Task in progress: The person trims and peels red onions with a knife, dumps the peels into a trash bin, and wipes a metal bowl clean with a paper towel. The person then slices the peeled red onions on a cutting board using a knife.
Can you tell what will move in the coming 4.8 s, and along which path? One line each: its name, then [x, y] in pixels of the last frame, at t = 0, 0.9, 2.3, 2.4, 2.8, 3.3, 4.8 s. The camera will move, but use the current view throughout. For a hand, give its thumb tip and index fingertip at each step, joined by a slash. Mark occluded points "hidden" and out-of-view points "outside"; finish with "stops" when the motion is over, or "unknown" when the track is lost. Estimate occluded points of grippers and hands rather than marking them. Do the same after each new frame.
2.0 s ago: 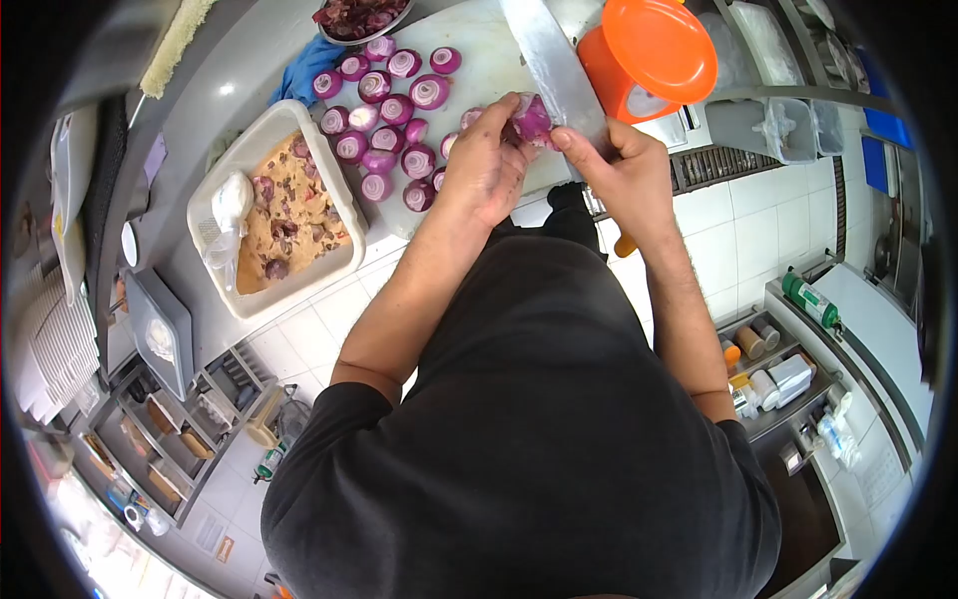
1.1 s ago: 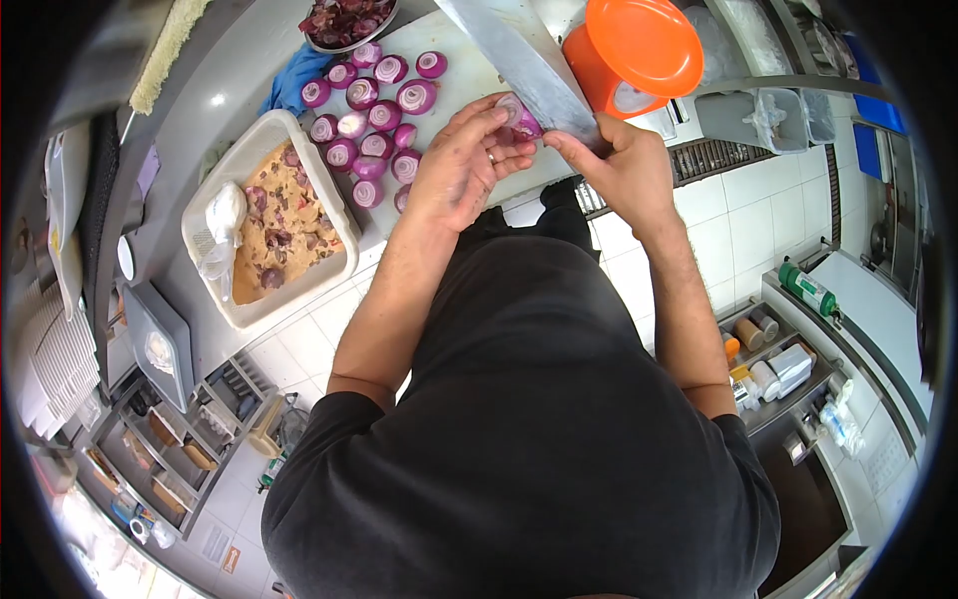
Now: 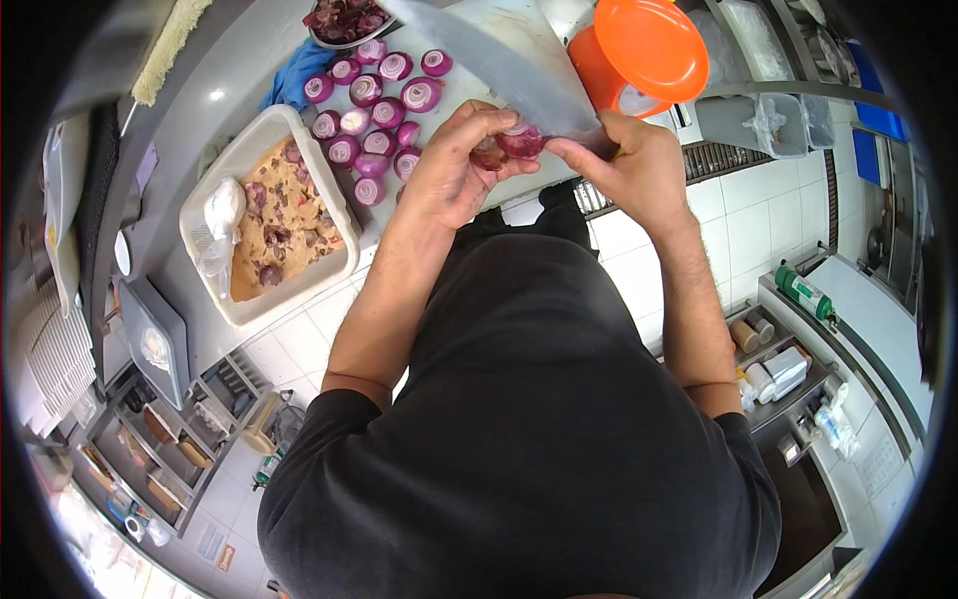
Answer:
large knife with yellow handle: [524, 85] [513, 97] [529, 74] [529, 75] [534, 78] [565, 98] [536, 113]
red onion: [518, 138] [505, 141] [503, 129] [503, 130] [501, 119] [479, 71] [470, 53]
bunch of red onion peels: hidden hidden [525, 133] [531, 134] [533, 143] [530, 133] [533, 98]
left hand: [503, 117]/[503, 117] [495, 109]/[510, 112] [476, 99]/[513, 115] [478, 101]/[513, 117] [482, 99]/[510, 104] [482, 70]/[460, 61] [551, 106]/[560, 85]
right hand: [549, 158]/[593, 140] [533, 164]/[571, 141] [537, 161]/[579, 161] [533, 159]/[577, 160] [532, 152]/[564, 157] [559, 135]/[593, 163] [557, 179]/[554, 174]

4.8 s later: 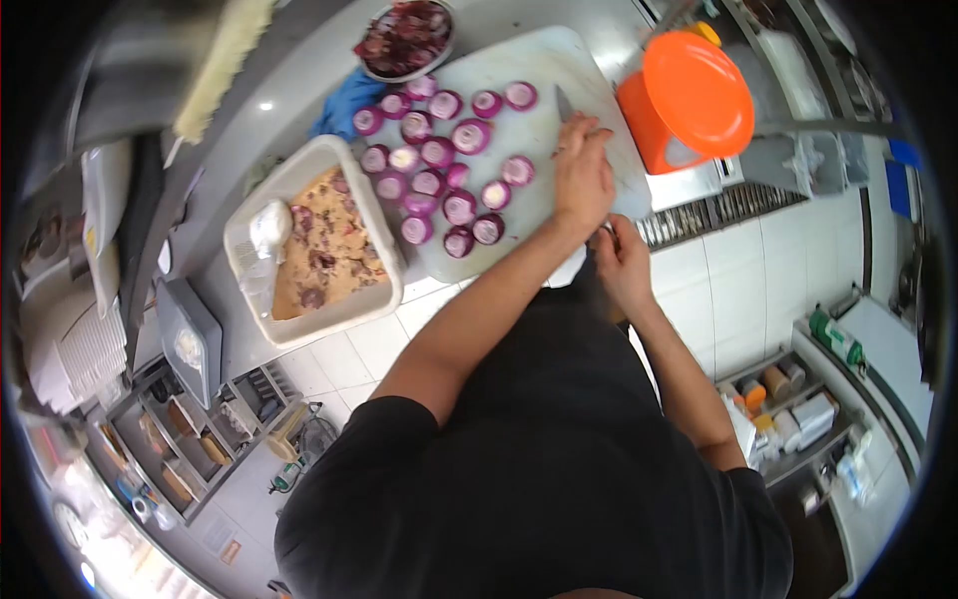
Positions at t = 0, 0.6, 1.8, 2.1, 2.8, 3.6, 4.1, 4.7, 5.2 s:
large knife with yellow handle: [584, 162] [461, 76] [612, 137] [610, 136] [611, 133] [620, 146] [623, 192] [629, 205] [611, 180]
red onion: [340, 183] [340, 183] [340, 183] [340, 183] [342, 182] [565, 172] [592, 176] stops
bunch of red onion peels: [581, 147] [417, 32] hidden hidden hidden hidden hidden hidden hidden
left hand: [598, 157]/[608, 136] [410, 8]/[405, 2] [381, 76]/[364, 52] [310, 220]/[287, 206] [346, 194]/[326, 173] [570, 194]/[562, 147] [600, 194]/[592, 164] [597, 195]/[590, 173] [596, 195]/[590, 172]
right hand: [601, 231]/[599, 225] [471, 96]/[479, 94] [621, 189]/[637, 176] [619, 187]/[637, 180] [619, 186]/[638, 176] [629, 200]/[645, 197] [648, 267]/[660, 257] [654, 280]/[662, 274] [642, 250]/[644, 241]

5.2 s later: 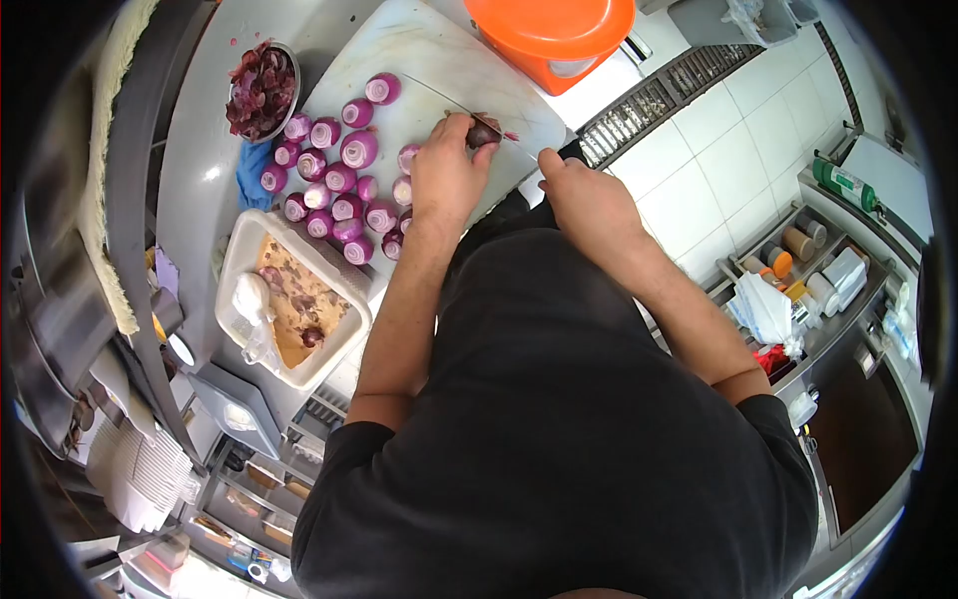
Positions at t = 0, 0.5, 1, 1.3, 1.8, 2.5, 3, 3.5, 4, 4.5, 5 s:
large knife with yellow handle: [497, 130] [482, 119] [483, 118] [483, 117] [483, 115] [507, 142] [504, 141] [478, 117] [483, 122] [504, 106] [477, 117]
red onion: [482, 132] [479, 133] [480, 137] [483, 136] [471, 138] [482, 143] [484, 144] [483, 141] [472, 143] [467, 145] [490, 179]
left hand: [492, 150]/[473, 132] [495, 151]/[470, 124] [495, 154]/[465, 130] [494, 153]/[468, 129] [490, 155]/[467, 127] [502, 160]/[477, 131] [498, 158]/[480, 131] [493, 160]/[473, 128] [488, 161]/[462, 126] [485, 170]/[460, 131] [497, 214]/[495, 156]
right hand: [560, 187]/[559, 176] [527, 166]/[531, 150] [527, 166]/[532, 153] [526, 165]/[532, 152] [525, 167]/[533, 151] [556, 196]/[567, 182] [556, 202]/[565, 190] [519, 170]/[527, 157] [529, 167]/[538, 154] [524, 162]/[550, 150] [502, 213]/[520, 155]

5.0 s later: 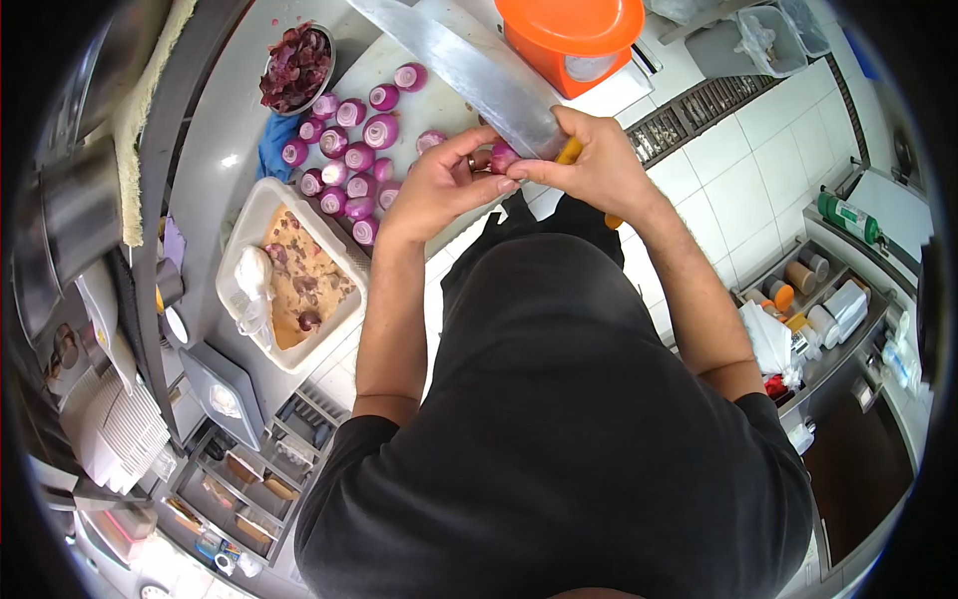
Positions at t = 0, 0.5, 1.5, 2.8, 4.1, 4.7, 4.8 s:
large knife with yellow handle: [497, 93] [481, 103] [538, 74] [524, 68] [494, 68] [542, 122] [525, 122]
red onion: [503, 157] [500, 168] [512, 165] [448, 114] [317, 176] [311, 182] [311, 182]
bunch of red onion peels and ends: [516, 109] [516, 109] [516, 109] [503, 121] [480, 119] [514, 106] [507, 111]
left hand: [508, 184]/[510, 134] [502, 199]/[512, 148] [488, 157]/[518, 138] [419, 114]/[423, 116] [348, 155]/[322, 140] [539, 112]/[498, 71] [519, 104]/[505, 72]
right hand: [513, 179]/[533, 134] [513, 185]/[529, 155] [522, 151]/[543, 141] [523, 151]/[544, 150] [505, 119]/[548, 117] [561, 173]/[579, 183] [539, 176]/[559, 182]

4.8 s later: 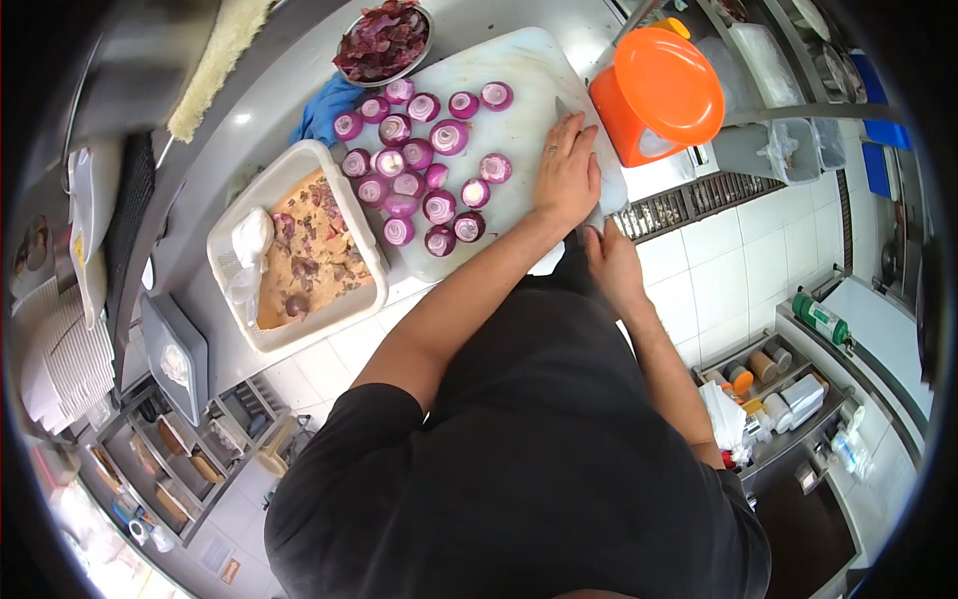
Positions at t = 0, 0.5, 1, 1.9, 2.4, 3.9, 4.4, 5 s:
large knife with yellow handle: [587, 177] [456, 95] [567, 94] [592, 117] stops
small metal bowl: [383, 43] [383, 43] [383, 43] [381, 51] [394, 59] [868, 228] [861, 166] [867, 154]
bunch of red onion peels and ends: [578, 162] [396, 32] hidden hidden hidden hidden hidden hidden
left hand: [594, 160]/[593, 127] [402, 9]/outside [409, 27]/[393, 13] [346, 268]/[309, 247] [321, 240]/[286, 218] unknown
right hand: [587, 230]/[601, 240] [471, 143]/[498, 132] [574, 156]/[588, 134] [419, 36]/[428, 41] [455, 58]/[459, 58] [858, 242]/[856, 240] [857, 180]/[857, 181] [863, 165]/[866, 165]

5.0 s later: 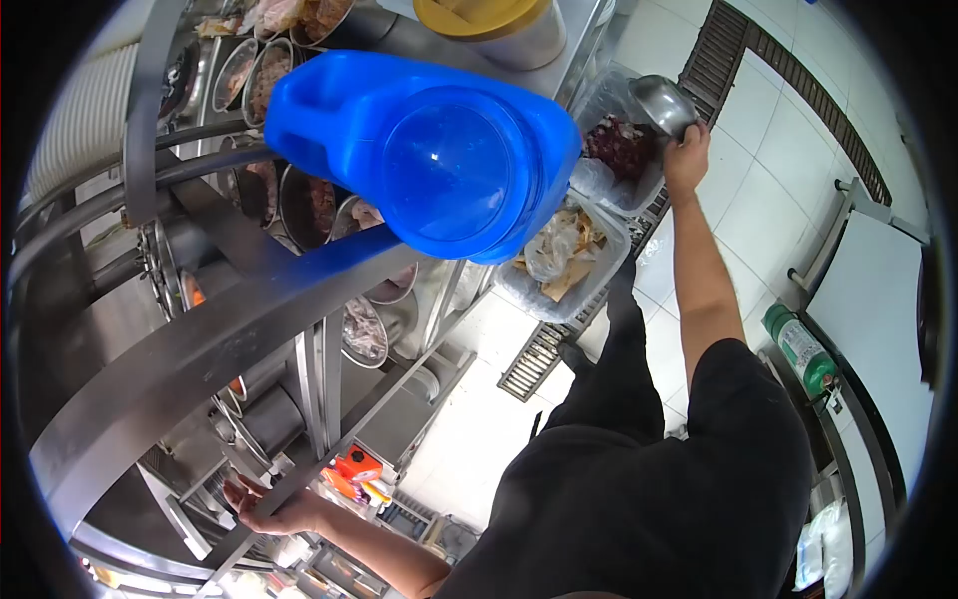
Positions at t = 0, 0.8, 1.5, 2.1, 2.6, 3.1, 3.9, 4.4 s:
small metal bowl: [663, 108] [630, 158] [410, 515] [348, 524] [299, 431] stops
left hand: [239, 515]/[240, 490] [239, 508]/[227, 485] [415, 532]/[415, 520] [359, 530]/[362, 526] [302, 439]/[308, 436] [304, 459]/[305, 455] [292, 523]/[282, 520] [195, 534]/[183, 530]
right hand: [678, 137]/[685, 127] [643, 181]/[645, 178] [425, 505]/[426, 501] [366, 538]/[367, 534] [342, 520]/[346, 520] [340, 531]/[345, 528] [321, 542]/[322, 537] outside

